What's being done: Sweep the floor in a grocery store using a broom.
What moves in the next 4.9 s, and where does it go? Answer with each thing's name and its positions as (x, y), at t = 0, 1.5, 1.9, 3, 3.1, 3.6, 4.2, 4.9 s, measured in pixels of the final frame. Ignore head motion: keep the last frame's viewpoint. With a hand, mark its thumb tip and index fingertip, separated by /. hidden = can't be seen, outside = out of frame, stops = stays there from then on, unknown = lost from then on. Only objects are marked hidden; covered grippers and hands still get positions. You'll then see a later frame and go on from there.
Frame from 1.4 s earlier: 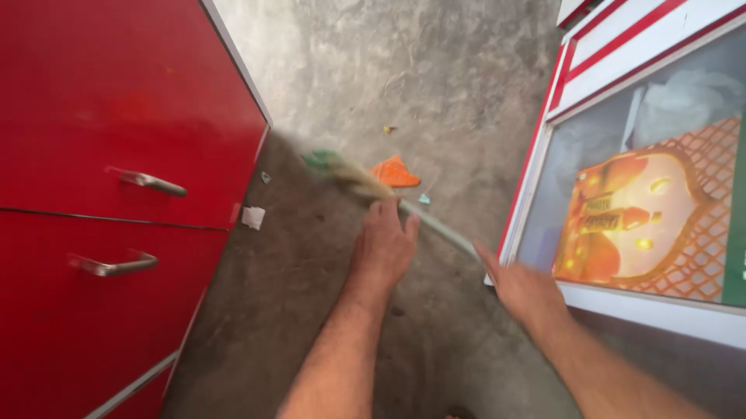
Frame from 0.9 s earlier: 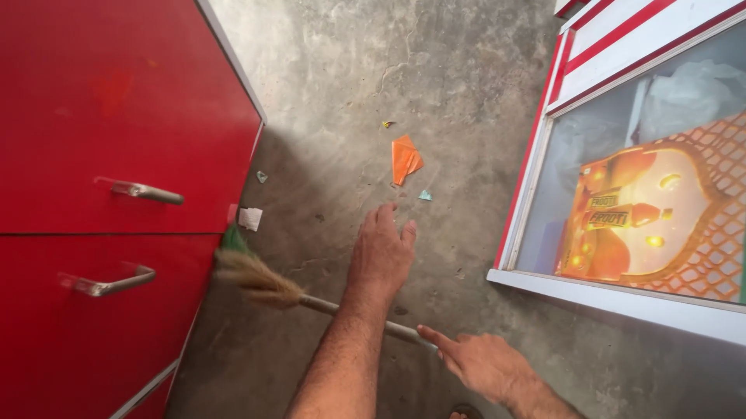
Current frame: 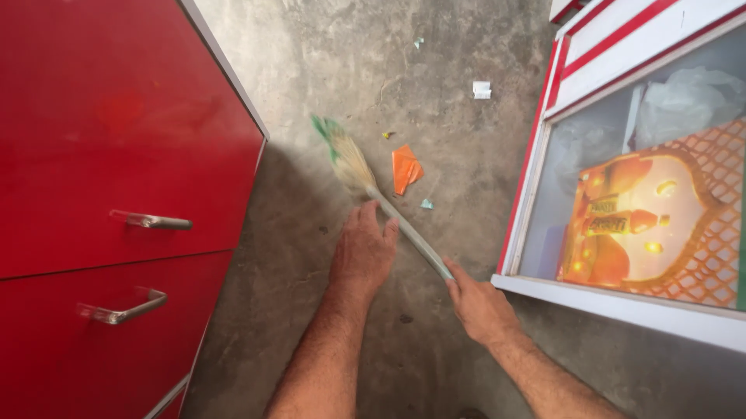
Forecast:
grass broom with pale green handle: (384, 204) (442, 154) (438, 125) (461, 136) (472, 139) (471, 150) (464, 150) (455, 184)
white paper scrap: (481, 90) (481, 90) (481, 90) (483, 142) (484, 150) (488, 231) stops
left hand: (395, 219)/(375, 203) (386, 213)/(377, 195) (387, 187)/(379, 170) (386, 177)/(377, 162) (392, 179)/(384, 162) (428, 180)/(414, 172) (410, 179)/(402, 170) (366, 205)/(374, 186)
right hand: (447, 282)/(445, 259) (413, 235)/(428, 229) (423, 195)/(434, 186) (427, 180)/(427, 183) (430, 181)/(434, 184) (430, 169)/(430, 157) (413, 164)/(413, 157) (388, 185)/(423, 179)

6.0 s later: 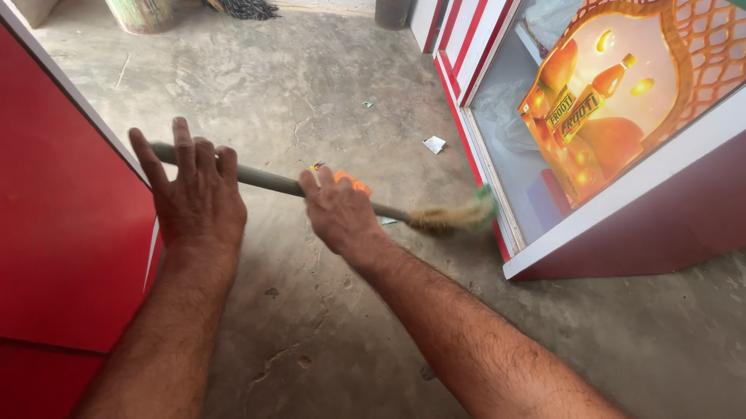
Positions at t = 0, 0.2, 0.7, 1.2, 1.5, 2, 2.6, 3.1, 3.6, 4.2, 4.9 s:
grass broom with pale green handle: (367, 207) (334, 223) (344, 176) (351, 181) (367, 173) (389, 189) (370, 160) (325, 180) (367, 204) (342, 212) (354, 211)
white paper scrap: (435, 144) (435, 144) (435, 144) (435, 144) (435, 144) (435, 144) (435, 144) (264, 105) hidden hidden hidden
left hand: (212, 183)/(220, 161) (216, 181)/(216, 157) (238, 200)/(230, 193) (273, 221)/(263, 218) (304, 236)/(287, 232) (309, 238)/(304, 237) (351, 241)/(342, 222) (303, 206)/(277, 190) (294, 203)/(267, 186) (280, 198)/(255, 184) (277, 199)/(256, 184)
right hand: (312, 194)/(314, 182) (287, 212)/(298, 198) (306, 190)/(298, 171) (322, 206)/(313, 185) (317, 188)/(328, 172) (336, 202)/(368, 201) (343, 203)/(353, 198) (319, 226)/(329, 197) (335, 244)/(357, 237) (305, 256)/(331, 243) (312, 244)/(345, 233)

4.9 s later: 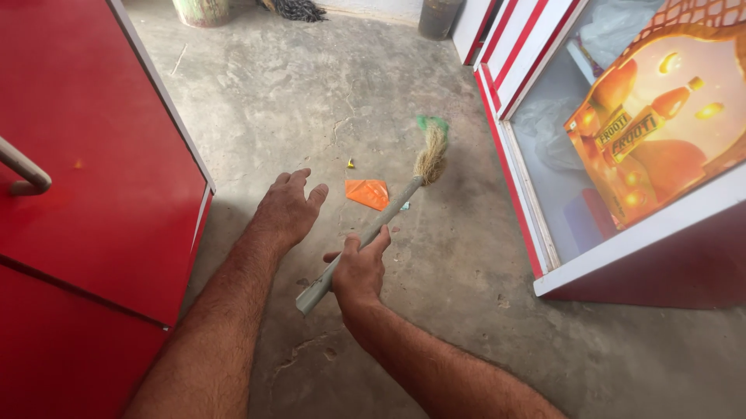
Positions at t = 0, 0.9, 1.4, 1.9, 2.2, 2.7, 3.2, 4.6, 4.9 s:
grass broom with pale green handle: (394, 207) (394, 228) (337, 232) (347, 225) (340, 166) (324, 224) (336, 155) (306, 158) (323, 135)
folded orange paper: (367, 193) (367, 193) (350, 179) (273, 135) (273, 135) (273, 135) (313, 117) (155, 110) (155, 110)
small yellow candy wrapper: (350, 164) (350, 164) (350, 164) (350, 164) (350, 164) (350, 164) (328, 97) (318, 78) (318, 78)
left hand: (322, 188)/(302, 173) (332, 185)/(316, 173) (324, 186)/(308, 175) (304, 181)/(289, 170) (303, 187)/(286, 172) (306, 187)/(288, 172) (320, 197)/(306, 184) (313, 191)/(297, 178) (324, 190)/(307, 175)
right hand: (351, 235)/(381, 228) (337, 248)/(335, 259) (266, 255)/(254, 271) (294, 247)/(287, 272) (331, 206)/(339, 219) (387, 259)/(393, 263) (382, 201)/(398, 208) (358, 225)/(365, 208) (366, 207)/(371, 202)

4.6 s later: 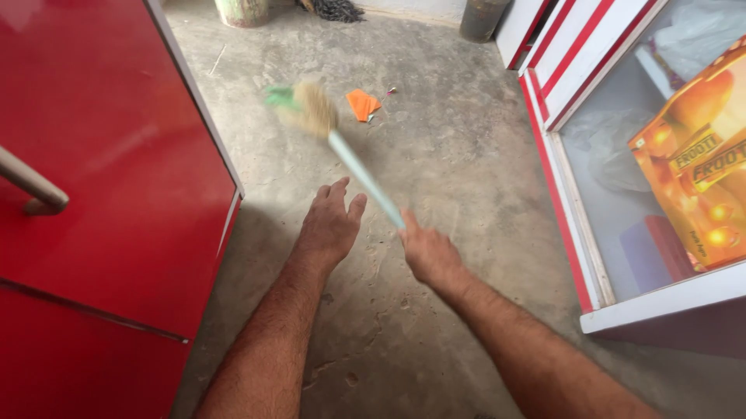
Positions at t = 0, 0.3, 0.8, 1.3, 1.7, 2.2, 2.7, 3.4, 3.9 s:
grass broom with pale green handle: (350, 159) (370, 137) (426, 183) (454, 134) (397, 171) (472, 106) (432, 125) (436, 119) (488, 91)
left hand: (360, 196)/(343, 181) (371, 196)/(353, 178) (369, 193)/(353, 182) (359, 196)/(345, 186) (376, 201)/(359, 195) (410, 161)/(392, 151) (416, 150)/(396, 145) (432, 136)/(410, 132) (448, 109)/(428, 101)
right hand: (400, 231)/(407, 213) (411, 214)/(415, 208) (395, 252)/(419, 241) (443, 206)/(456, 192) (397, 233)/(402, 218) (467, 172)/(481, 165) (428, 186)/(443, 171) (423, 168)/(435, 160) (486, 151)/(494, 139)

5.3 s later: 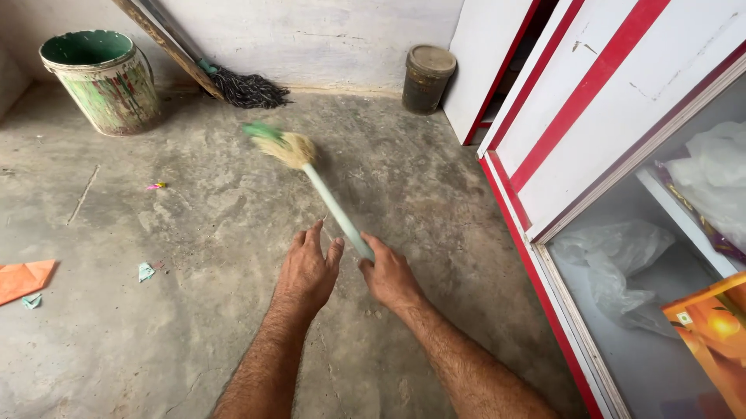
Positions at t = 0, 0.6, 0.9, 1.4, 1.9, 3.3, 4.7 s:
grass broom with pale green handle: (323, 192) (388, 194) (328, 179) (329, 200) (384, 160) (395, 164) (384, 163)
left hand: (338, 238)/(315, 225) (336, 238)/(316, 224) (334, 239)/(313, 226) (328, 237)/(311, 226) (328, 219)/(311, 208) (320, 201)/(300, 193) (250, 217)/(231, 210)
right hand: (365, 264)/(370, 236) (385, 275)/(403, 251) (354, 270)/(359, 245) (365, 271)/(372, 250) (398, 225)/(408, 208) (409, 220)/(423, 200) (398, 221)/(409, 204)

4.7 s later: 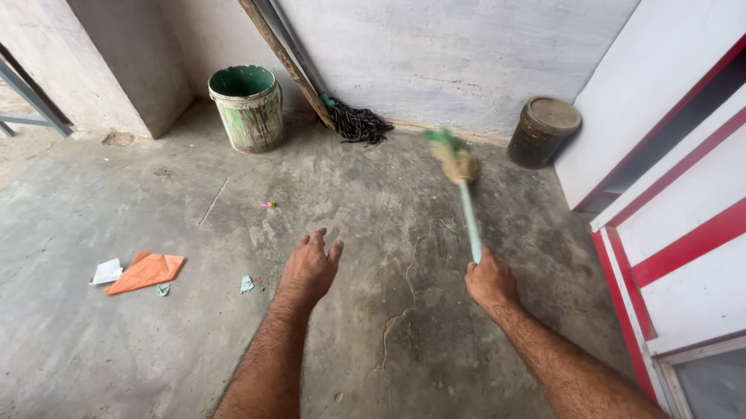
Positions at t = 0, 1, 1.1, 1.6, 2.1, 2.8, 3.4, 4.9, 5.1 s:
grass broom with pale green handle: (467, 203) (471, 203) (435, 202) (383, 183) (285, 234) (288, 224) (357, 211) (308, 214) (314, 241)
small yellow candy wrapper: (269, 205) (269, 205) (269, 205) (269, 205) (224, 213) (166, 226) stops
left hand: (337, 242)/(319, 231) (322, 247)/(304, 236) (318, 247)/(301, 237) (317, 237)/(298, 229) (309, 233)/(291, 223) (297, 228)/(280, 221) (292, 223)/(274, 216) (285, 224)/(267, 216) (294, 227)/(275, 218)
right hand: (473, 265)/(487, 248) (462, 259)/(479, 242) (432, 258)/(444, 244) (409, 257)/(415, 231) (351, 306)/(344, 276) (335, 293)/(329, 264) (371, 294)/(386, 267) (389, 288)/(386, 267) (405, 291)/(411, 286)

